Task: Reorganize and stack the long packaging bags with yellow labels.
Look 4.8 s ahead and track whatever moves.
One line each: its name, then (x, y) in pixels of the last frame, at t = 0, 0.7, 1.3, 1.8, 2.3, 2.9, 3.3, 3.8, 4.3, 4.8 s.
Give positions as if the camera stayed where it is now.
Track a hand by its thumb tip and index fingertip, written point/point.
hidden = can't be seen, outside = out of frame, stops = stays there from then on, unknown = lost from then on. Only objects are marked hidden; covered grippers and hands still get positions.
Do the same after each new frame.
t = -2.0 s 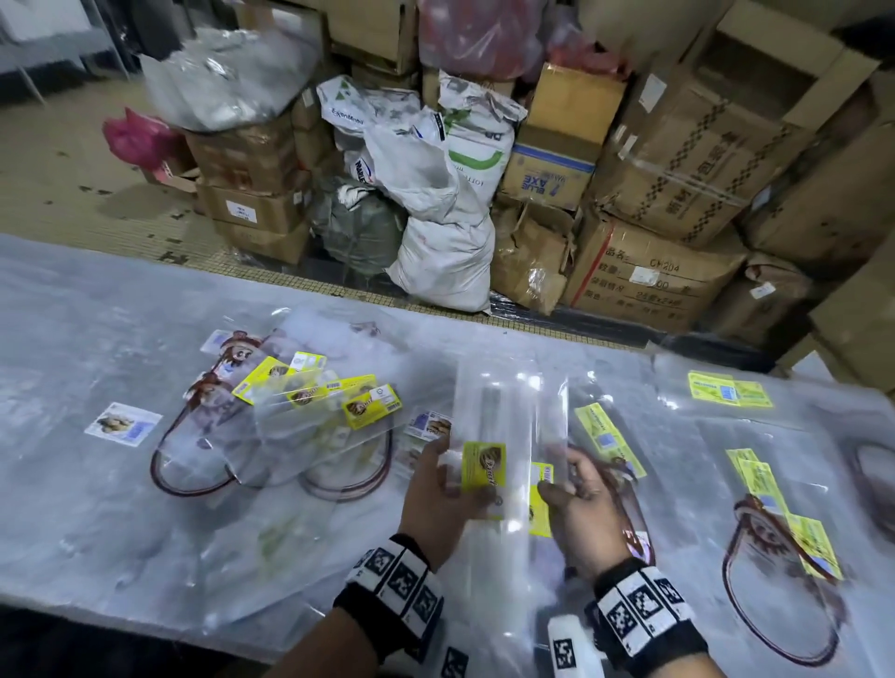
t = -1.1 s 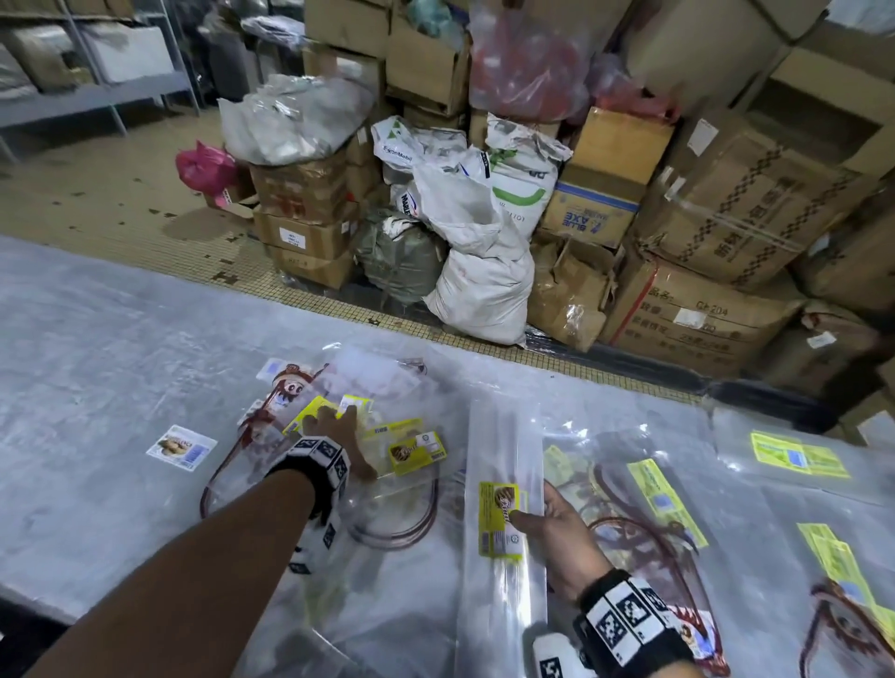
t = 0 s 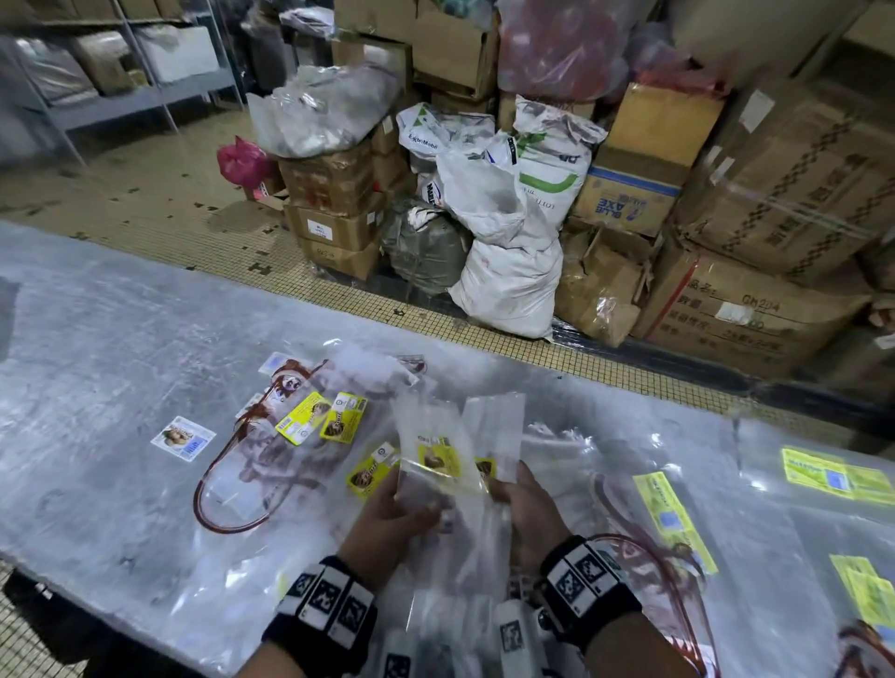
stack of long clear bags with yellow labels: (487, 496) (468, 485) (458, 496) (399, 466) (439, 496) (425, 485) (430, 481) (416, 477) (364, 436) (390, 458)
long clear bag with yellow label: (371, 471) (371, 471) (367, 476) (372, 450) hidden hidden hidden hidden hidden hidden
long clear bag with yellow label: (343, 418) (343, 418) (343, 418) (343, 418) (343, 418) (343, 418) (321, 411) (321, 414) (375, 432) hidden
left hand: (449, 524)/(434, 485) (458, 543)/(446, 477) (358, 496)/(342, 463) (374, 485)/(367, 450) (350, 482)/(348, 442) (327, 450)/(333, 429) (296, 438)/(296, 408) (293, 439)/(295, 420) (346, 450)/(346, 406) (286, 423)/(292, 387)
right hand: (482, 482)/(483, 457) (474, 487)/(480, 471) (462, 499)/(470, 467) (427, 461)/(430, 436) (440, 487)/(464, 461) (431, 481)/(446, 459) (432, 474)/(448, 445) (414, 475)/(430, 448) (397, 421)/(397, 412) (386, 466)/(403, 432)

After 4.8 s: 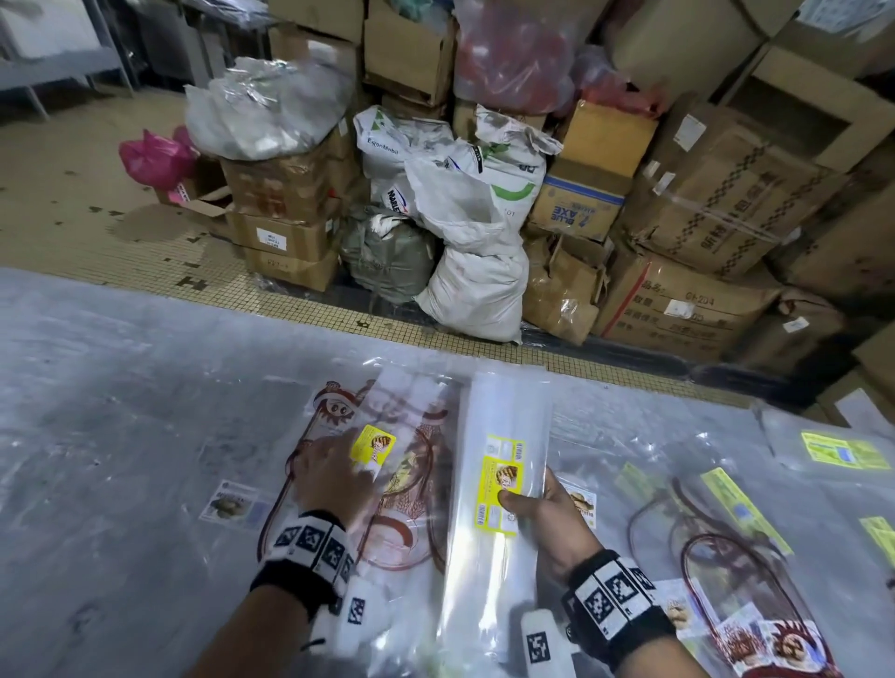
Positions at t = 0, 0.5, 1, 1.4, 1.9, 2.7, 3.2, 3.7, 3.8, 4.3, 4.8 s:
stack of long clear bags with yellow labels: (496, 496) (501, 504) (530, 503) (620, 518) outside outside outside (771, 486) (760, 484) (671, 432) (641, 405)
long clear bag with yellow label: (371, 450) (429, 452) hidden hidden hidden hidden hidden hidden hidden hidden hidden
left hand: (365, 472)/(359, 430) (412, 485)/(423, 457) (513, 535)/(509, 457) (594, 535)/(588, 486) (853, 668)/(836, 612) outside outside (726, 527)/(700, 483) (707, 518)/(694, 477) (590, 421)/(568, 395) (574, 393)/(553, 366)
right hand: (497, 505)/(501, 466) (508, 508)/(501, 472) (532, 488)/(537, 463) (623, 516)/(632, 479) outside outside outside (789, 488)/(781, 482) (787, 490)/(779, 476) (774, 465)/(774, 442) (726, 423)/(725, 408)

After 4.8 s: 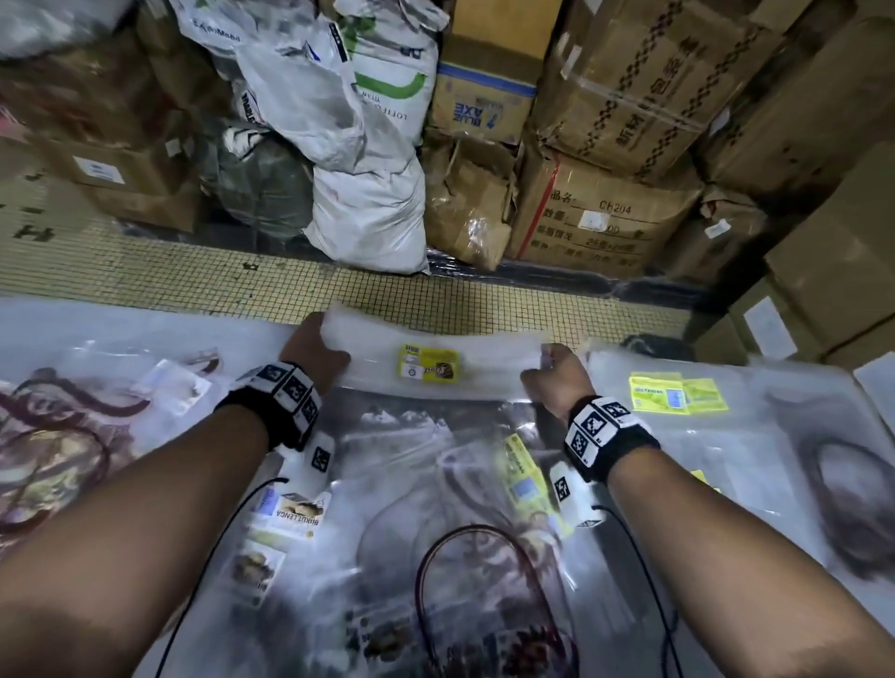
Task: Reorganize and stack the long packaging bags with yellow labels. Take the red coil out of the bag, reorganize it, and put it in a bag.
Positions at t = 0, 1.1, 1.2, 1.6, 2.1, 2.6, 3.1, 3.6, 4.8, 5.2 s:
clear bag with red coil: (489, 608) (489, 608) (496, 642) (510, 672) outside outside (598, 652) (810, 677) (793, 654) (626, 643)
clear bag with red coil: (732, 644) (732, 644) (732, 644) (732, 644) (732, 644) (732, 644) (732, 644) (732, 644) (666, 616) (570, 588)
left hand: (344, 358)/(327, 323) (420, 528)/(404, 467) (446, 604)/(421, 517) (445, 617)/(406, 536) (450, 658)/(429, 572) (498, 616)/(460, 536) (439, 599)/(432, 525) outside/(640, 595) (629, 626)/(621, 581) (534, 614)/(544, 581)
right hand: (531, 378)/(536, 357) (515, 495)/(529, 502) (501, 554)/(527, 549) (520, 607)/(538, 590) (630, 644)/(645, 629) (635, 673)/(640, 620) (653, 622)/(663, 594) (872, 676)/(882, 633) (836, 634)/(846, 601) (650, 590)/(649, 546)

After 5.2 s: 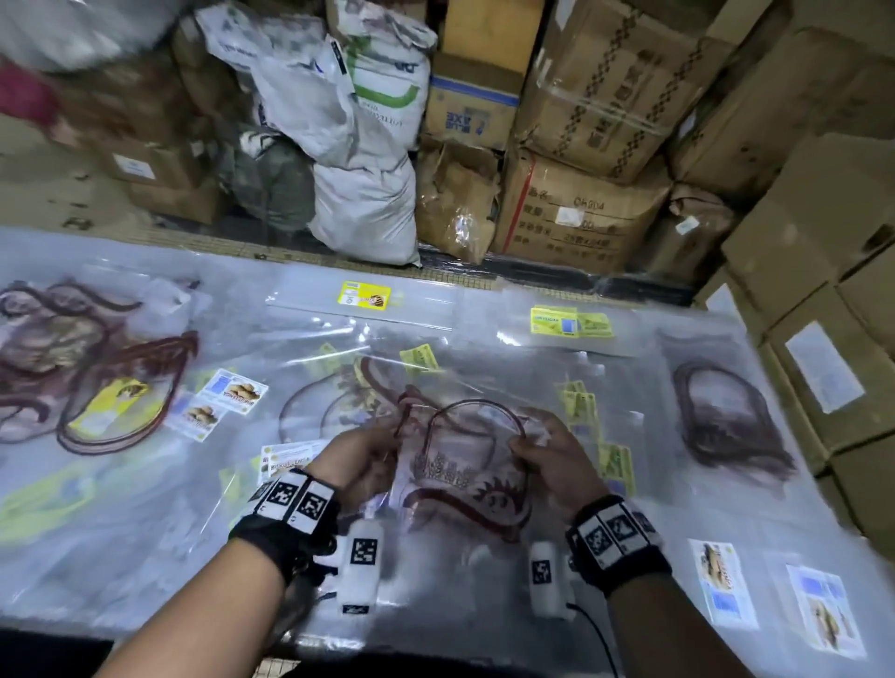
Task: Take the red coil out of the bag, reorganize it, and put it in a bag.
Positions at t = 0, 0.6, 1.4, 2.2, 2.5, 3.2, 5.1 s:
clear bag with red coil: (468, 464) (327, 443) (191, 437) (215, 447) (214, 446) (215, 442) (191, 440)
clear bag with red coil: hidden outside outside (54, 406) (54, 378) (97, 362) (179, 412)
left hand: (402, 443)/(418, 427) (279, 428)/(285, 379) (88, 413)/(105, 370) (56, 383)/(23, 345) (58, 368)/(33, 356) (110, 354)/(83, 350) (121, 412)/(136, 390)
right hand: (506, 445)/(511, 414) (364, 403)/(385, 392) (234, 402)/(239, 387) (262, 413)/(263, 399) (264, 413)/(264, 398) (261, 414)/(261, 398) (265, 398)/(272, 391)

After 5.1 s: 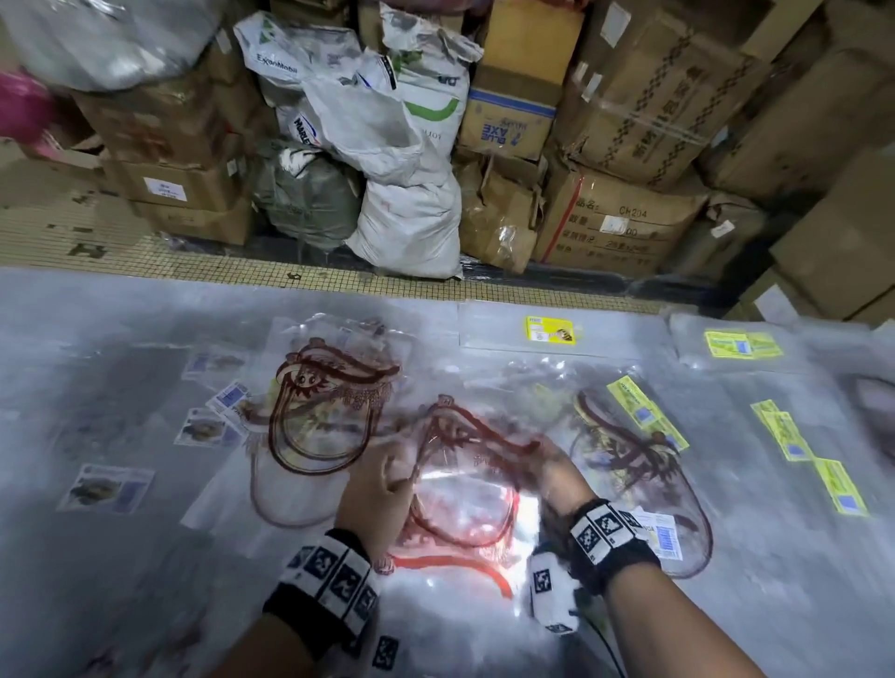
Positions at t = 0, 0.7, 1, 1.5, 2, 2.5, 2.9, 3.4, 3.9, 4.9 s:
clear bag with red coil: (464, 500) (469, 479) (465, 482) (459, 462) (457, 487) (458, 486) (459, 487) (458, 481) (460, 466) (466, 463)
clear bag with red coil: (324, 408) (324, 408) (324, 408) (324, 408) (331, 410) (352, 429) (368, 432) (371, 442) (368, 371) (466, 450)
left hand: (402, 481)/(410, 456) (416, 460)/(415, 466) (414, 462)/(408, 478) (410, 458)/(403, 423) (316, 436)/(261, 415) (324, 437)/(279, 422) (349, 426)/(334, 434) (336, 437)/(334, 433) (326, 345)/(347, 309) (412, 461)/(404, 441)
right hand: (510, 448)/(509, 440) (518, 464)/(505, 417) (517, 435)/(501, 435) (506, 431)/(502, 411) (503, 457)/(497, 450) (504, 454)/(497, 447) (508, 457)/(500, 445) (510, 440)/(498, 443) (506, 470)/(498, 426) (516, 448)/(499, 426)

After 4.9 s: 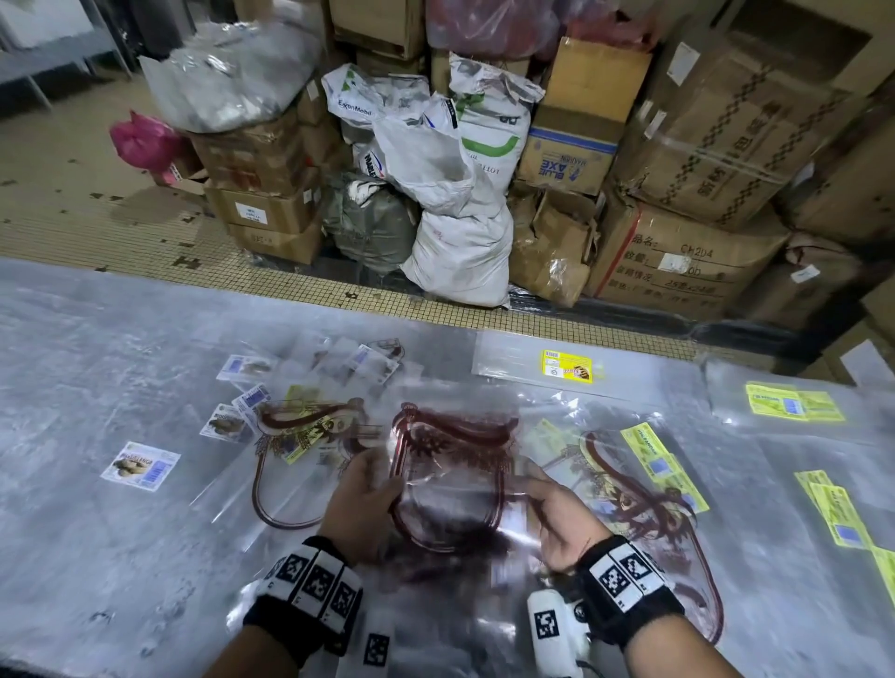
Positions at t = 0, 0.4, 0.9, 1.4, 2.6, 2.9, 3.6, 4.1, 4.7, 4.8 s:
clear bag with red coil: (450, 489) (445, 506) (449, 493) (463, 502) (469, 500) (471, 499) (469, 492) (457, 493) (471, 508) (476, 519)
clear bag with red coil: (305, 464) (305, 464) (305, 464) (304, 467) (374, 477) (377, 478) (363, 446) (448, 483) hidden hidden
left hand: (398, 479)/(395, 459) (401, 479)/(391, 496) (351, 464)/(362, 460) (281, 488)/(252, 434) (342, 478)/(338, 465) (356, 493)/(355, 464) (353, 423)/(380, 399) (410, 483)/(414, 456) (426, 499)/(417, 493) (433, 504)/(423, 498)
right hand: (501, 481)/(486, 456) (496, 476)/(489, 474) (491, 488)/(489, 447) (495, 517)/(496, 477) (506, 516)/(507, 477) (506, 520)/(505, 479) (506, 511)/(504, 470) (517, 518)/(510, 464) (541, 456)/(530, 474) (520, 499)/(517, 494)

